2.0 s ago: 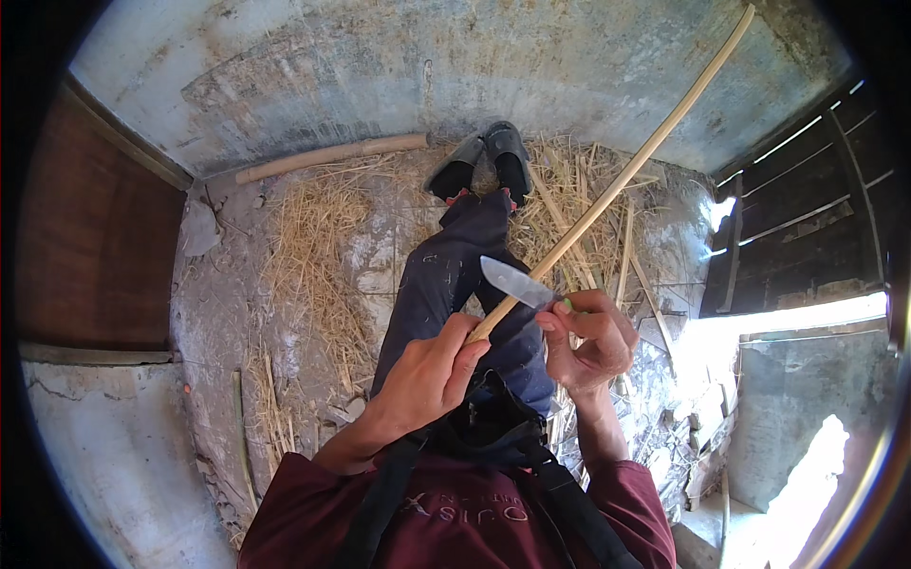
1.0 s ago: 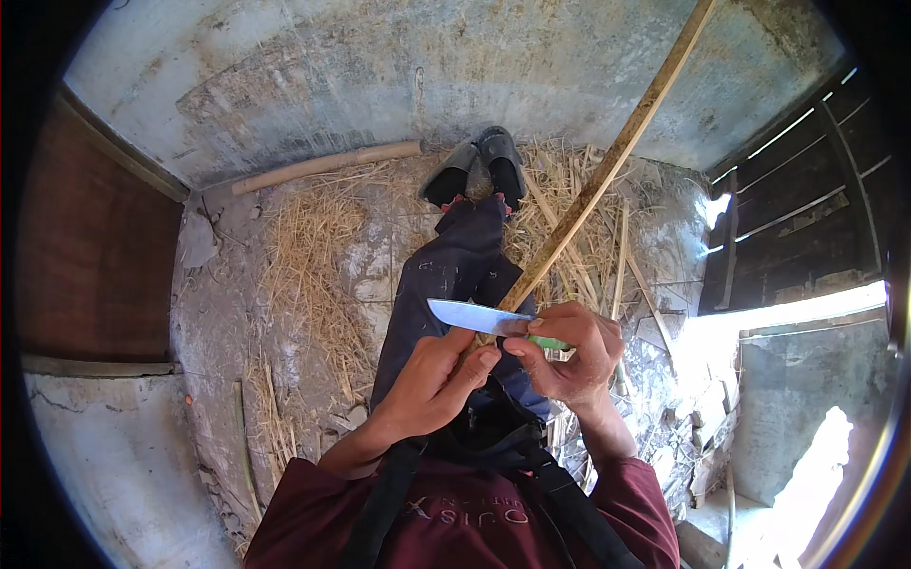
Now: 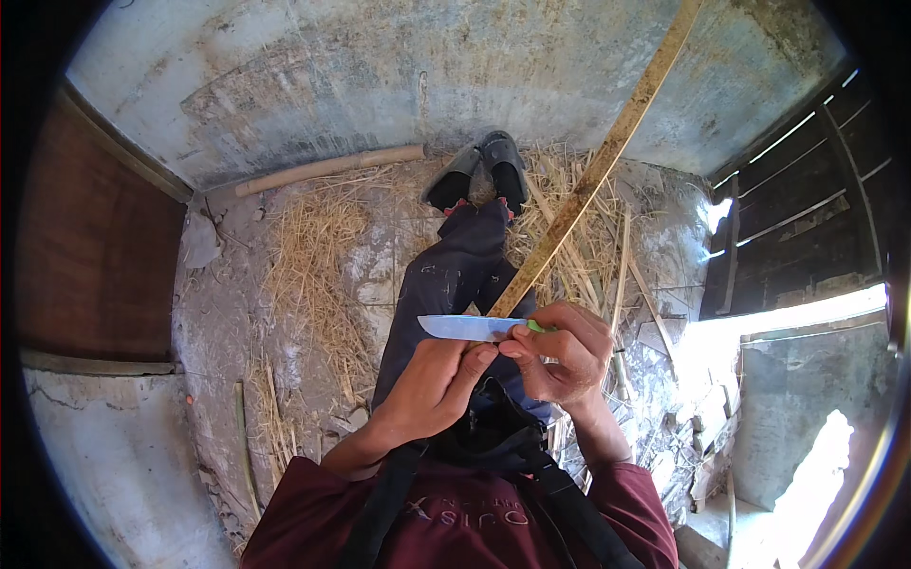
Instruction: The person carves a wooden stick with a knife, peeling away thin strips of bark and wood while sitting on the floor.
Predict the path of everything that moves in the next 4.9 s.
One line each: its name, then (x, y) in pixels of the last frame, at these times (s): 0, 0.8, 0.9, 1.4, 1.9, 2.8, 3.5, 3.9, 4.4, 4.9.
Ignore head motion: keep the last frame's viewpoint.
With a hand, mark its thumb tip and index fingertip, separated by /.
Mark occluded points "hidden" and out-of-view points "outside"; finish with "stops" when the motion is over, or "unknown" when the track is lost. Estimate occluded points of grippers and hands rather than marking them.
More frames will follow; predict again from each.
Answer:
long pale wooden stick: (599, 169) (562, 175) (564, 179) (574, 176) (567, 176) (513, 213) (473, 233) (465, 230) (473, 235) (451, 239)
knife with green handle: (505, 330) (504, 301) (496, 316) (489, 319) (497, 303) (541, 233) (611, 244) (639, 299) (653, 317) (638, 286)
left hand: (493, 350)/(496, 339) (475, 351)/(471, 344) (476, 350)/(476, 341) (479, 345)/(472, 338) (473, 350)/(463, 341) (446, 353)/(437, 357) (425, 338)/(428, 365) (423, 334)/(426, 363) (431, 333)/(432, 362) (415, 341)/(417, 368)
right hand: (494, 345)/(525, 337) (496, 317)/(521, 311) (484, 331)/(509, 324) (476, 335)/(502, 326) (484, 319)/(516, 315) (534, 245)/(557, 252) (623, 229)/(617, 230) (636, 295)/(645, 290) (650, 312)/(651, 297) (643, 280)/(634, 272)

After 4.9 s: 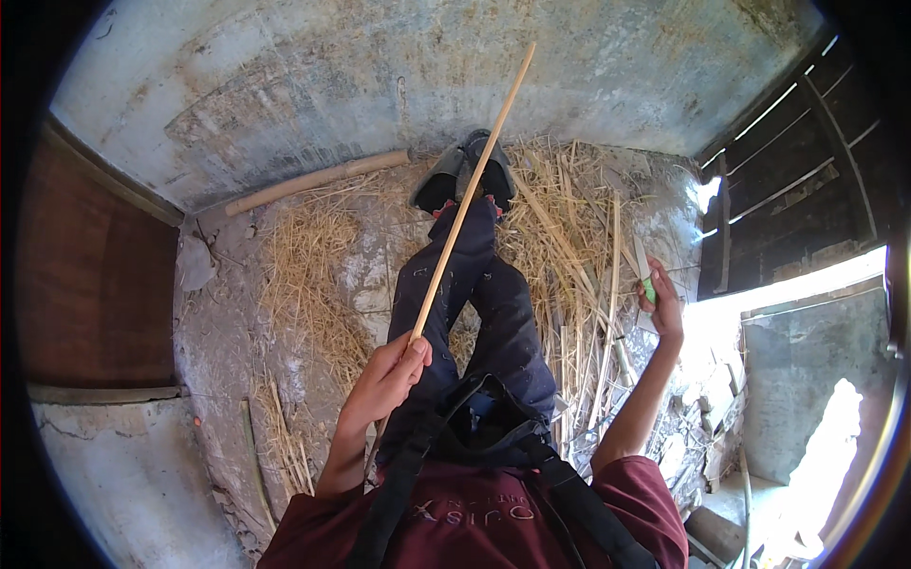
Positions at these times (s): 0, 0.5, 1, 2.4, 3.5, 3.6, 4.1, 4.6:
long pale wooden stick: (451, 239) (463, 245) (480, 255) (439, 245) (412, 242) stops
knife with green handle: (645, 277) (608, 330) (607, 308) (546, 313) (475, 278) (488, 268) (456, 279) (480, 279)
left hand: (420, 341)/(423, 368) (434, 340)/(437, 358) (454, 322)/(465, 334) (423, 310)/(421, 299) (402, 313)/(401, 302) stops
right hand: (649, 271)/(640, 263) (604, 334)/(608, 326) (604, 312)/(607, 310) (551, 322)/(547, 310) (488, 286)/(484, 275) (493, 277)/(491, 266) (467, 288)/(466, 276) (487, 288)/(487, 274)

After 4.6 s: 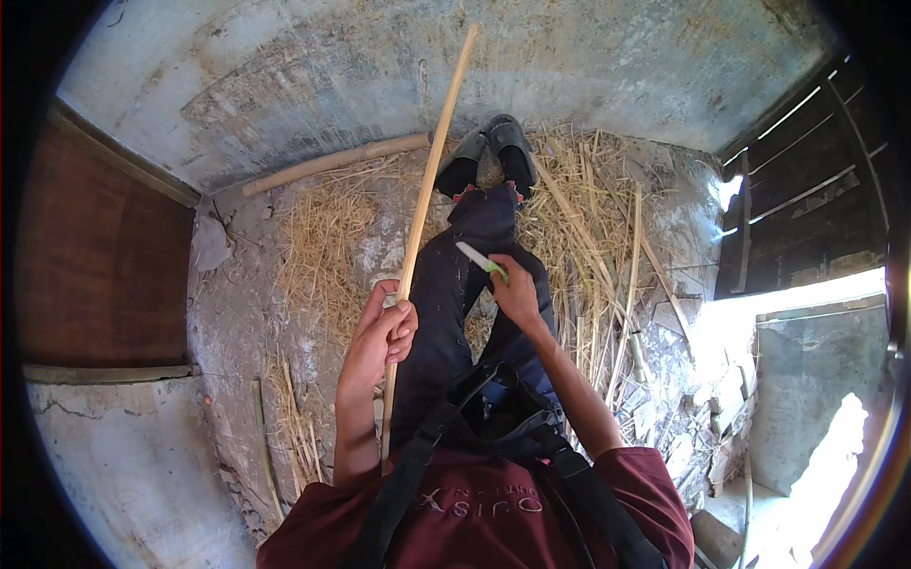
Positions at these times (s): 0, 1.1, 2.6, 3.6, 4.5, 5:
long pale wooden stick: (416, 232) (420, 235) (541, 194) (571, 192) (599, 192) (599, 193)
knife with green handle: (487, 265) (474, 290) (504, 322) (495, 342) stops
left hand: (405, 302)/(405, 292) (409, 304)/(409, 294) (492, 342)/(488, 321) (487, 350)/(491, 345) stops
right hand: (493, 273)/(494, 260) (476, 307)/(482, 294) (510, 338)/(523, 318) (496, 355)/(507, 348) stops

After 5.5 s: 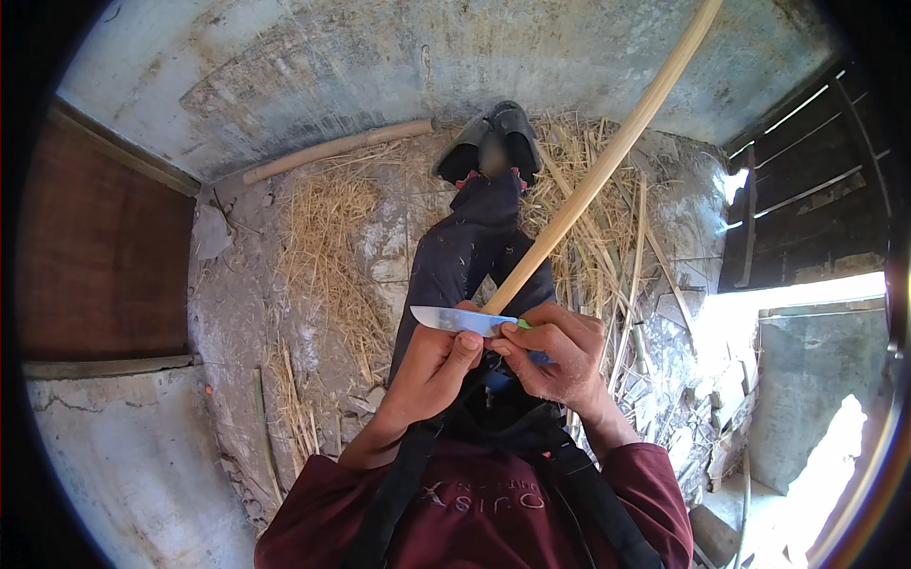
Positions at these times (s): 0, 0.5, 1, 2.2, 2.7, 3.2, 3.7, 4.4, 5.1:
long pale wooden stick: (598, 175) (603, 175) (618, 176) (567, 178) (585, 185) (563, 190) (541, 199) (555, 206) (543, 227)
knife with green handle: (495, 326) (501, 324) (506, 328) (540, 268) (536, 275) (565, 229) (587, 199) (596, 183) (660, 150)
left hand: (476, 333)/(487, 348) (489, 339)/(503, 340) (493, 339)/(508, 339) (466, 331)/(467, 354) (473, 343)/(468, 359) (461, 340)/(454, 361) (448, 338)/(444, 361) (459, 338)/(449, 360) (444, 349)/(436, 373)
right hand: (493, 343)/(509, 331) (491, 342)/(517, 335) (493, 343)/(524, 340) (527, 282)/(554, 287) (523, 288)/(554, 287) (564, 236)/(590, 245) (587, 210)/(603, 218) (594, 187)/(614, 197) (656, 151)/(664, 163)

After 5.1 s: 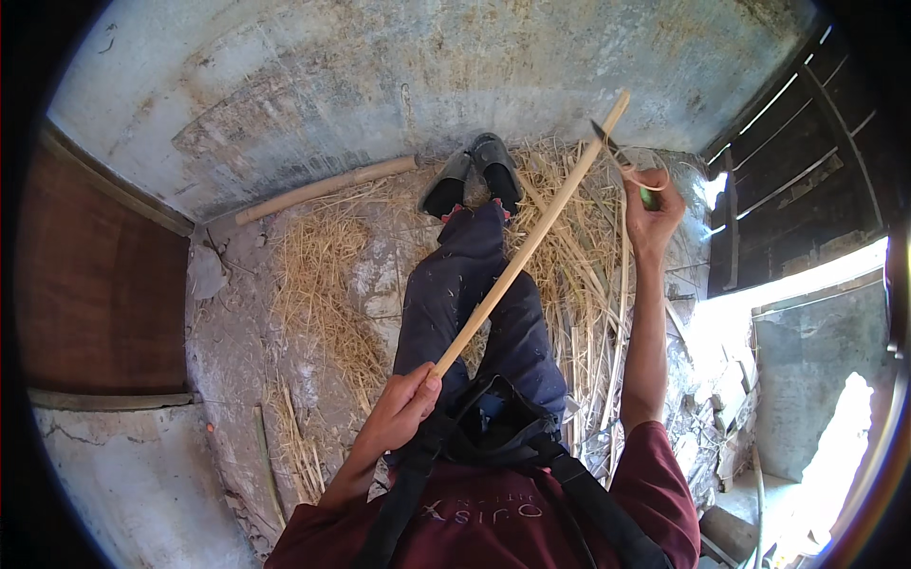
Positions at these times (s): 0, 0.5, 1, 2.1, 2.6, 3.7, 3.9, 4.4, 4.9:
long pale wooden stick: (522, 255) (527, 266) (476, 269) (571, 221) (589, 212) (581, 195) (594, 194) stops
knife with green handle: (628, 169) (641, 139) (629, 285) (572, 255) (582, 255) (518, 317) (507, 327) (506, 330) (502, 336)
left hand: (437, 376)/(432, 400) (440, 383)/(434, 405) (427, 365)/(412, 375) (469, 331)/(477, 357) (482, 344)/(487, 349) (477, 332)/(485, 337) (481, 339)/(488, 337) (482, 347)/(486, 338) (483, 343)/(480, 356)
right hand: (624, 170)/(632, 181) (646, 145)/(651, 156) (620, 280)/(632, 289) (554, 258)/(540, 247) (558, 263)/(549, 253) (514, 336)/(531, 320) (501, 346)/(514, 332) (501, 348)/(512, 333) (497, 353)/(512, 342)

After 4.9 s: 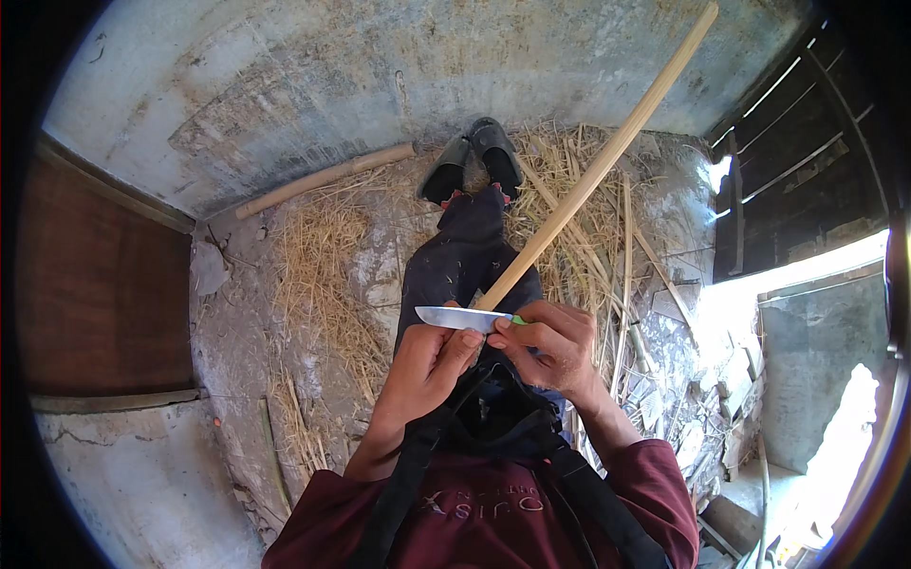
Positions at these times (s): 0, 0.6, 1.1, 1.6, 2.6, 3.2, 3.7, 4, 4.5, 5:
long pale wooden stick: (594, 175) (603, 177) (603, 187) (599, 181) (611, 187) (605, 185) (583, 189) (564, 212) (588, 174) (577, 183)
knife with green handle: (495, 323) (496, 328) (546, 284) (499, 324) (507, 329) (506, 326) (565, 250) (589, 243) (498, 321) (515, 298)
left hand: (476, 331)/(474, 344) (479, 331)/(487, 343) (482, 338)/(472, 353) (472, 337)/(482, 352) (481, 350)/(481, 345) (474, 350)/(474, 336) (461, 353)/(452, 361) (453, 353)/(450, 374) (460, 335)/(472, 359) (456, 346)/(462, 371)
right hand: (490, 341)/(505, 330) (486, 345)/(505, 334) (527, 300)/(553, 301) (490, 338)/(510, 335) (493, 340)/(522, 336) (492, 337)/(521, 331) (566, 268)/(584, 280) (582, 250)/(594, 263) (489, 332)/(511, 329) (506, 305)/(533, 305)

